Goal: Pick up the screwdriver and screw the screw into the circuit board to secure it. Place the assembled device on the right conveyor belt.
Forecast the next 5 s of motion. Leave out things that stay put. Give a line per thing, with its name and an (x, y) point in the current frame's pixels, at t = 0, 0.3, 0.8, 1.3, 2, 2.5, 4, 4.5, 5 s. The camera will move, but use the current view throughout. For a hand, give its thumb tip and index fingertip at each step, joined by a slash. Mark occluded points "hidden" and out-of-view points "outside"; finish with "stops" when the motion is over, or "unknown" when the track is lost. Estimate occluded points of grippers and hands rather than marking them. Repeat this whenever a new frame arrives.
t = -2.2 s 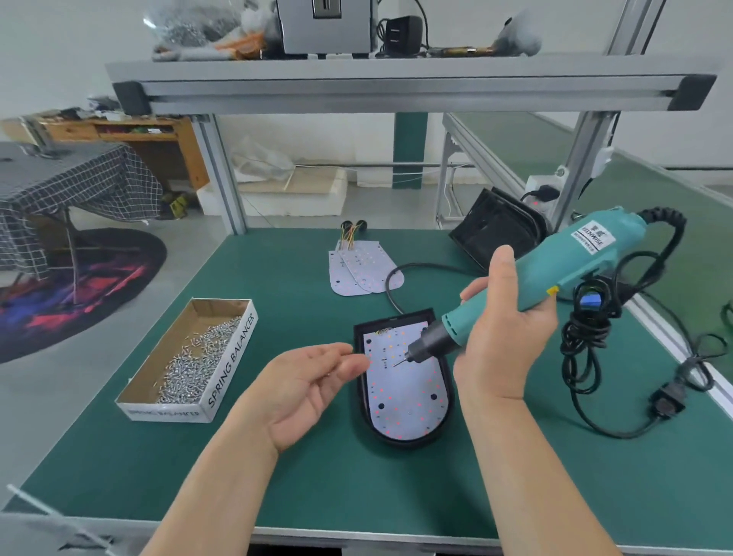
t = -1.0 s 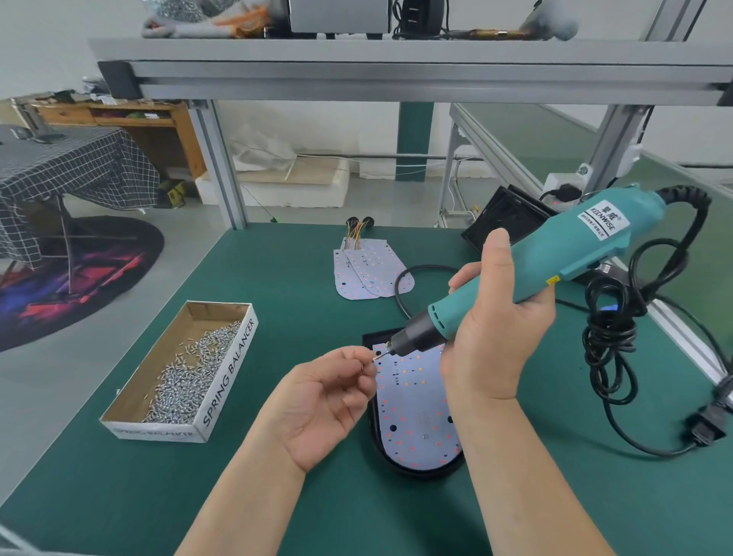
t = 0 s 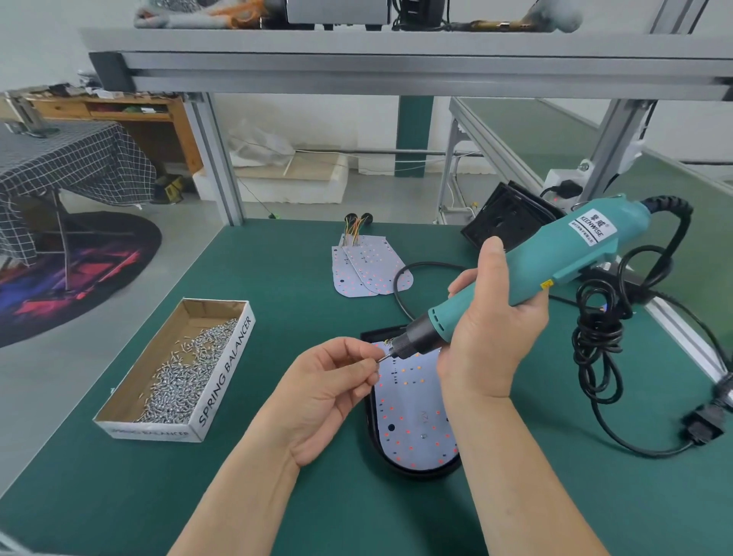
teal electric screwdriver: (529, 266) (531, 261) (491, 242) (470, 243) (452, 247) (629, 317) (626, 367) stops
assembled black casing with white LED board: (412, 404) (412, 404) (430, 403) (428, 403) (429, 405) (431, 398) (526, 347) outside hidden
small silver screw: (379, 361) (379, 356) (399, 349) (397, 356) (399, 358) hidden hidden hidden hidden
left hand: (377, 367)/(382, 356) (360, 343)/(369, 343) (415, 378)/(402, 379) (418, 380)/(414, 372) (418, 380)/(415, 374) (408, 379)/(407, 373) (471, 306)/(461, 336) (438, 344)/(444, 371) unknown
right hand: (492, 242)/(494, 261) (493, 237)/(497, 258) (450, 230)/(458, 248) (427, 240)/(435, 258) (411, 246)/(427, 271) (604, 291)/(646, 301) (543, 339)/(547, 343) outside unknown

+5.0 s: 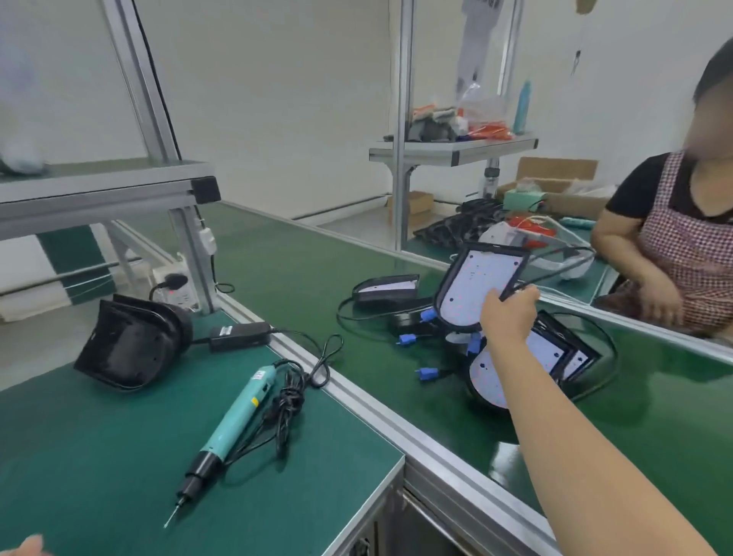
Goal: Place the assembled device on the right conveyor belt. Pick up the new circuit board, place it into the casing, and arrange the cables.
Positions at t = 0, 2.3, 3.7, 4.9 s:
black plastic casing: (128, 346) hidden outside hidden

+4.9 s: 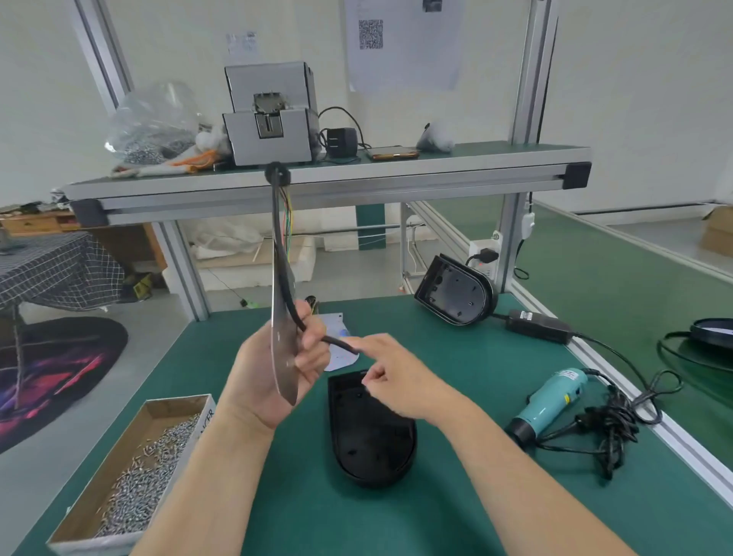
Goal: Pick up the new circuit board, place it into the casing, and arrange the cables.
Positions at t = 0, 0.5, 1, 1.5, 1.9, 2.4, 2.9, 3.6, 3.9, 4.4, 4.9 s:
black plastic casing: (371, 429) (371, 429) (371, 429) (371, 429) (437, 425) (459, 378) (402, 370) (389, 401) hidden (394, 441) hidden
white LED circuit board with cable: (284, 338) (323, 386) (344, 418) (357, 422) (377, 431) (353, 397) (325, 385) (328, 415) (351, 449) (320, 447) (337, 455)
left hand: (311, 306)/(306, 318) (305, 378)/(320, 375) (325, 401)/(344, 394) (338, 399)/(359, 395) (355, 405)/(371, 400) (331, 364)/(352, 344) (302, 354)/(326, 337) (300, 375)/(325, 359) (334, 400)/(352, 382) (297, 395)/(320, 376) (321, 410)/(346, 394)
right hand: (375, 372)/(338, 341) (400, 284)/(391, 299) (406, 278)/(396, 290) (426, 295)/(414, 310) (427, 300)/(416, 317) (410, 315)/(404, 307) (414, 370)/(398, 329) (445, 306)/(431, 291) (363, 278)/(388, 298) (377, 358)/(384, 354) (387, 368)/(392, 355)

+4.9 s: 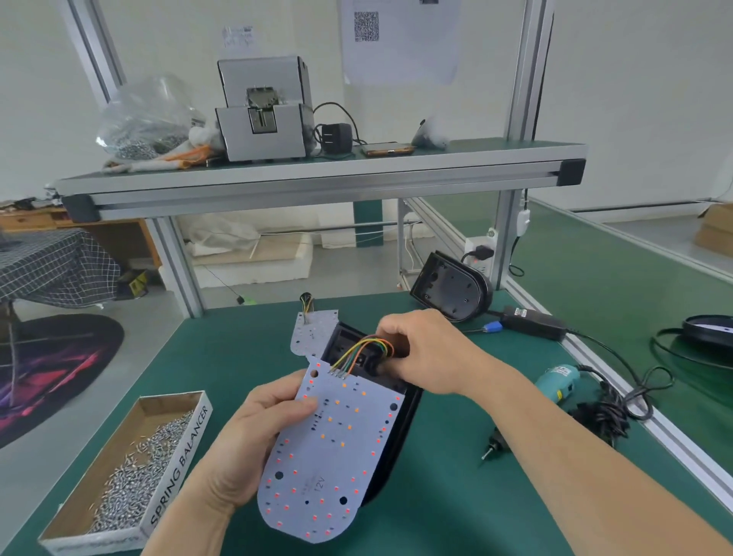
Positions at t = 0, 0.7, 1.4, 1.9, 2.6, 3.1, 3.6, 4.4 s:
black plastic casing: (392, 417) (409, 422) (398, 410) (400, 398) (359, 411) (363, 408) (364, 414) (354, 444)
white LED circuit board with cable: (329, 451) (334, 458) (329, 451) (343, 431) (358, 408) (360, 408) (363, 414) (356, 444)
left hand: (313, 405)/(339, 390) (334, 402)/(349, 392) (312, 400)/(335, 388) (319, 377)/(327, 391) (328, 363)/(326, 323) (354, 381)/(338, 338) (347, 384)/(346, 355) (348, 392)/(340, 375)
right hand: (380, 364)/(385, 351) (396, 386)/(368, 377) (407, 311)/(384, 362) (427, 330)/(426, 329) (383, 353)/(411, 373) (379, 350)/(393, 368) (371, 356)/(393, 318) (365, 405)/(364, 413)

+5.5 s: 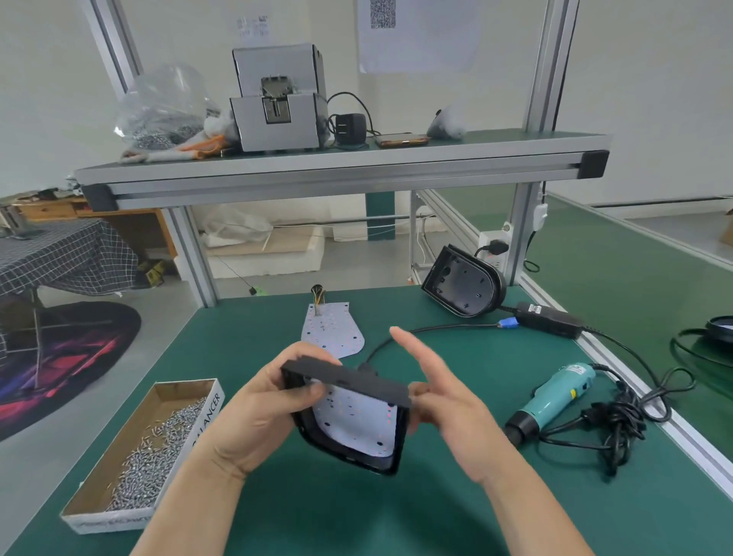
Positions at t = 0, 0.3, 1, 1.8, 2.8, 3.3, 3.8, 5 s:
black plastic casing: (347, 413) (329, 415) (327, 429) (334, 420) (330, 438) hidden hidden hidden
left hand: (330, 385)/(332, 369) (296, 392)/(299, 369) (342, 376)/(383, 332) (350, 376)/(346, 363) (339, 357)/(330, 306) unknown
right hand: (410, 397)/(387, 338) (390, 411)/(371, 400) (345, 361)/(362, 372) (377, 366)/(389, 392) (376, 352)/(373, 379) (369, 344)/(364, 373) unknown

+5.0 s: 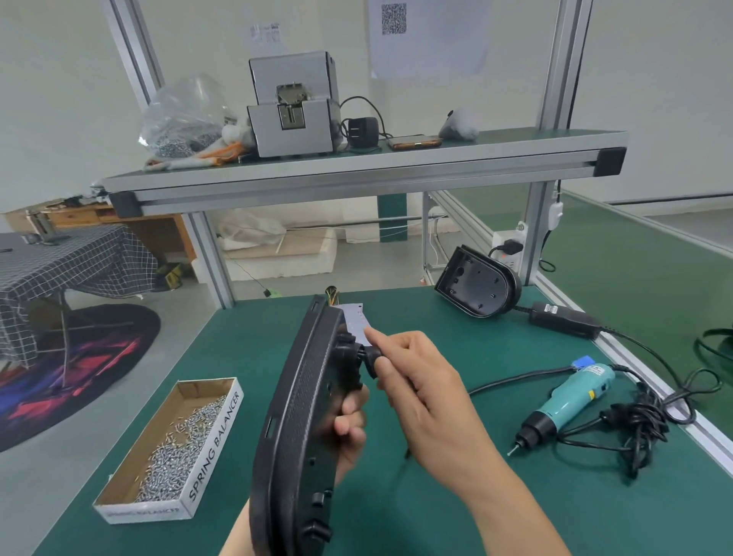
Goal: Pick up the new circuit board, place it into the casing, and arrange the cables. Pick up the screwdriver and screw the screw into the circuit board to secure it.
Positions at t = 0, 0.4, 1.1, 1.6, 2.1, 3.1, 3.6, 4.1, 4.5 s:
black plastic casing: hidden hidden hidden hidden (348, 415) (412, 438) (406, 432) stops

